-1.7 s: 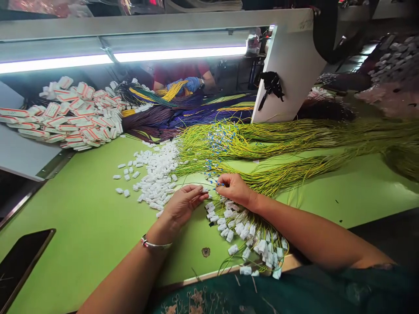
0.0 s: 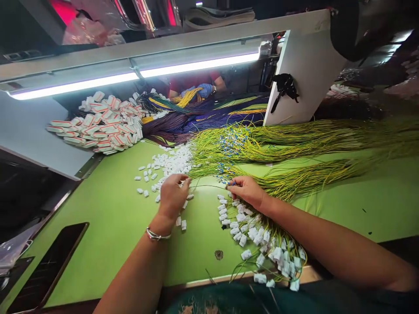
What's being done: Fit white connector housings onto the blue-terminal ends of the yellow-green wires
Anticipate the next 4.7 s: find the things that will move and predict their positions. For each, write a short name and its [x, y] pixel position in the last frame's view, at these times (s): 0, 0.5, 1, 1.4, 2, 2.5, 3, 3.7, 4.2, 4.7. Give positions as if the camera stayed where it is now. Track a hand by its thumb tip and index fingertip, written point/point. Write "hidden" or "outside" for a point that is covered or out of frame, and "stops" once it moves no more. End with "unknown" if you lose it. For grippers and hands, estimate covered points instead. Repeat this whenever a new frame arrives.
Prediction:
white connector housing: hidden hidden hidden hidden hidden hidden hidden [191, 194] [207, 193] [215, 193]
left hand: [192, 180]/[191, 181] [190, 182]/[194, 181] [214, 190]/[212, 187] [217, 193]/[216, 190] [219, 193]/[220, 189] [221, 195]/[220, 190] [221, 192]/[220, 191] [191, 195]/[192, 193] [209, 190]/[206, 187] [216, 196]/[214, 190]

